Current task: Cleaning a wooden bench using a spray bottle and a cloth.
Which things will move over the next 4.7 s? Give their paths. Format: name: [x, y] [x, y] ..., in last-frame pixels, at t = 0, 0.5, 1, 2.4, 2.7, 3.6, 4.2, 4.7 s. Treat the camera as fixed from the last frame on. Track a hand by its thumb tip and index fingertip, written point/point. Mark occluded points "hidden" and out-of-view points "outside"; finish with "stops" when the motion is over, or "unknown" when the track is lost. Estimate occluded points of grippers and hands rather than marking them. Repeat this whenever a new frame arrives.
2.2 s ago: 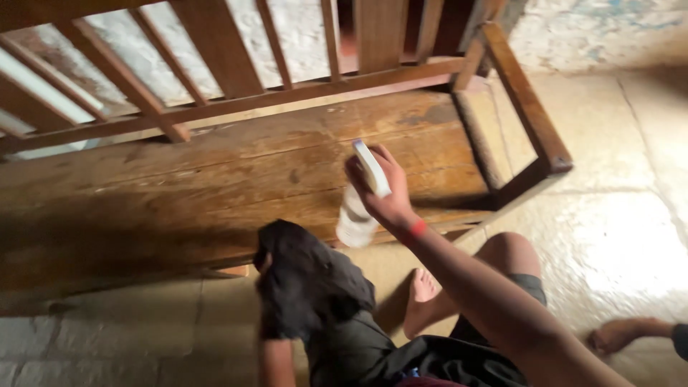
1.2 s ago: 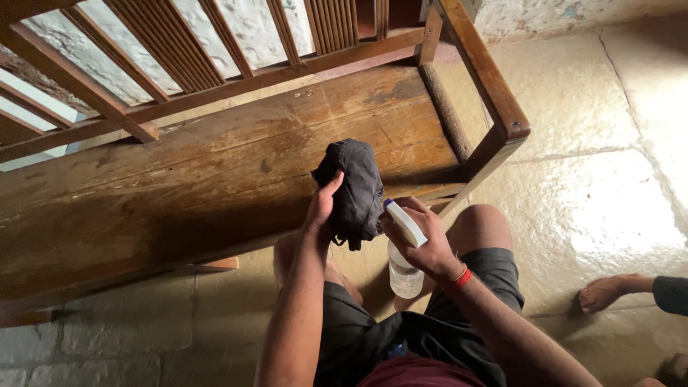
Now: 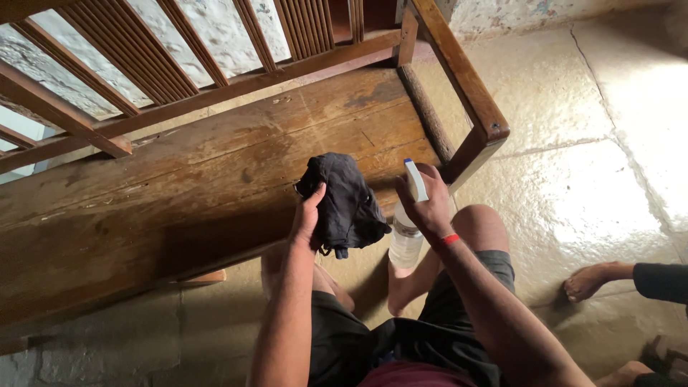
clear spray bottle: [409, 220] [409, 241] [420, 274] [390, 248] [405, 268] [402, 280] [229, 242] [161, 230]
black cloth: [343, 203] [339, 204] [328, 206] [313, 212] [315, 213] [278, 212] [132, 293] [192, 311]
left hand: [322, 182]/[329, 174] [316, 184]/[323, 176] [301, 186]/[305, 175] [286, 194]/[287, 182] [287, 194]/[288, 184] [244, 202]/[241, 191] [79, 313]/[96, 281] [152, 306]/[180, 284]
right hand: [398, 181]/[404, 179] [399, 212]/[406, 210] [419, 245]/[424, 244] [371, 229]/[374, 226] [393, 242]/[398, 245] [395, 253]/[399, 256] [199, 231]/[199, 220] [105, 229]/[114, 194]

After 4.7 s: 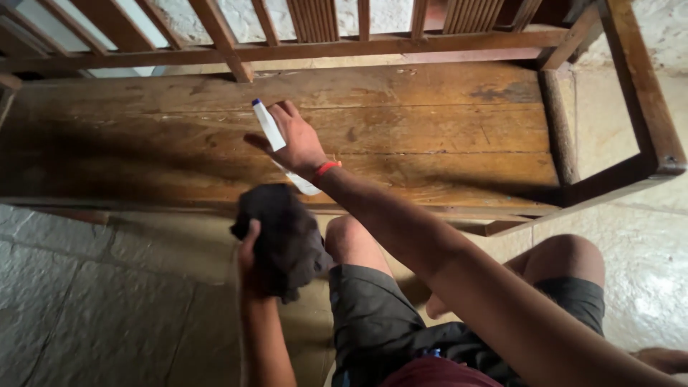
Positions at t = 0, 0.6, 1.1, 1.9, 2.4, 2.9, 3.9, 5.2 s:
clear spray bottle: [286, 156] [303, 142] stops
black cloth: [282, 239] [413, 224] [473, 228] [481, 226] [488, 241] [521, 234] [499, 201] [520, 182]
left hand: [253, 222]/[277, 211] [396, 191]/[407, 189] [452, 190]/[450, 189] [448, 173]/[452, 174] [454, 210]/[456, 211] [463, 241]/[456, 235] [426, 190]/[428, 188] [443, 183]/[444, 180]
right hand: [246, 138]/[260, 109] [459, 159]/[434, 170] [526, 212]/[502, 210] [517, 221]/[489, 215] [536, 217]/[508, 187] [528, 222]/[538, 215] [482, 198]/[492, 198] [519, 173]/[525, 168]

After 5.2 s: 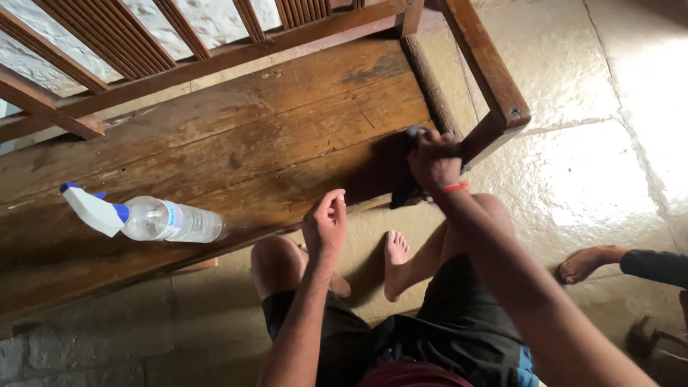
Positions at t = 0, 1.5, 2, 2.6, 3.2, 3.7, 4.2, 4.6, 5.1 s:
black cloth: [417, 164] [401, 162] [399, 164] [372, 159] [344, 170] [345, 168] [396, 138] [351, 148] [339, 153]
left hand: [340, 196]/[341, 191] [328, 163]/[320, 151] [317, 161]/[312, 150] [320, 154]/[310, 143] [324, 157]/[311, 143] [323, 160]/[311, 145] [324, 163]/[313, 146] [322, 167]/[312, 148] [324, 168]/[315, 151]
right hand: [413, 157]/[417, 149] [401, 137]/[401, 131] [396, 146]/[394, 135] [380, 139]/[376, 133] [340, 151]/[336, 142] [337, 145]/[328, 139] [392, 113]/[390, 109] [354, 128]/[349, 121] [317, 137]/[313, 132]

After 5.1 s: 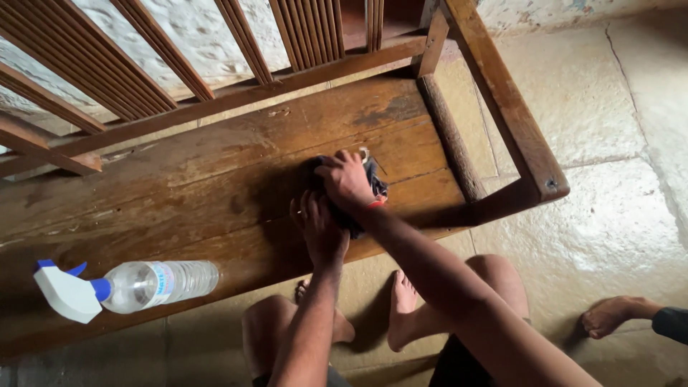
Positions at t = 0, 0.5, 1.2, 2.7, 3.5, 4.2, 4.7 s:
black cloth: [353, 191] [398, 155] [392, 149] [369, 130] [352, 126] [400, 110] [349, 130]
right hand: [330, 173]/[325, 168] [391, 142]/[390, 133] [391, 132]/[390, 124] [362, 117]/[359, 112] [335, 115]/[336, 112] [386, 91]/[390, 95] [339, 119]/[339, 112]

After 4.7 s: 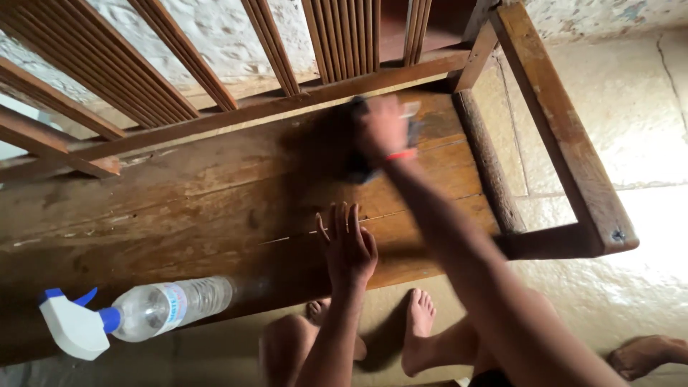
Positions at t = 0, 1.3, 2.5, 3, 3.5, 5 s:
black cloth: [375, 138] [363, 178] [409, 209] [457, 217] [415, 265] [447, 217]
left hand: [361, 229]/[353, 204] [354, 228]/[342, 205] [347, 220]/[335, 203] [346, 221]/[334, 204] [335, 216]/[328, 206] [362, 222]/[347, 209]
right hand: [366, 126]/[366, 119] [351, 161]/[338, 154] [428, 188]/[415, 176] [466, 200]/[451, 188] [417, 261]/[407, 247] [458, 201]/[453, 194]

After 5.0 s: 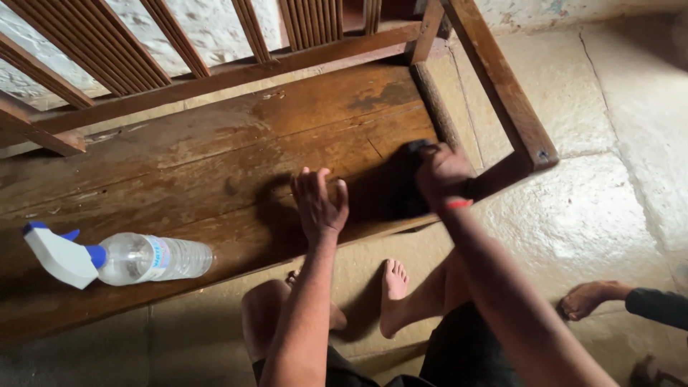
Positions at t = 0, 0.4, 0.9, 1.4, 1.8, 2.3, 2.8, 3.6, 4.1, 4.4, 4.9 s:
black cloth: [417, 177] [421, 135] [420, 94] [427, 174] [428, 206] [399, 165] [398, 172] [395, 168] [384, 151] [385, 162] [393, 141]
left hand: [340, 180]/[325, 170] [346, 181]/[331, 169] [350, 181]/[334, 168] [347, 183]/[336, 176] [355, 189]/[344, 180] [356, 191]/[343, 176] stops
right hand: [426, 161]/[421, 156] [429, 114]/[424, 105] [420, 71]/[420, 73] [445, 148]/[451, 152] [434, 184]/[437, 186] [388, 142]/[384, 135] [378, 133]/[375, 128] [359, 141]/[364, 138] [403, 137]/[404, 122] [402, 149]/[396, 149] [416, 128]/[422, 96]

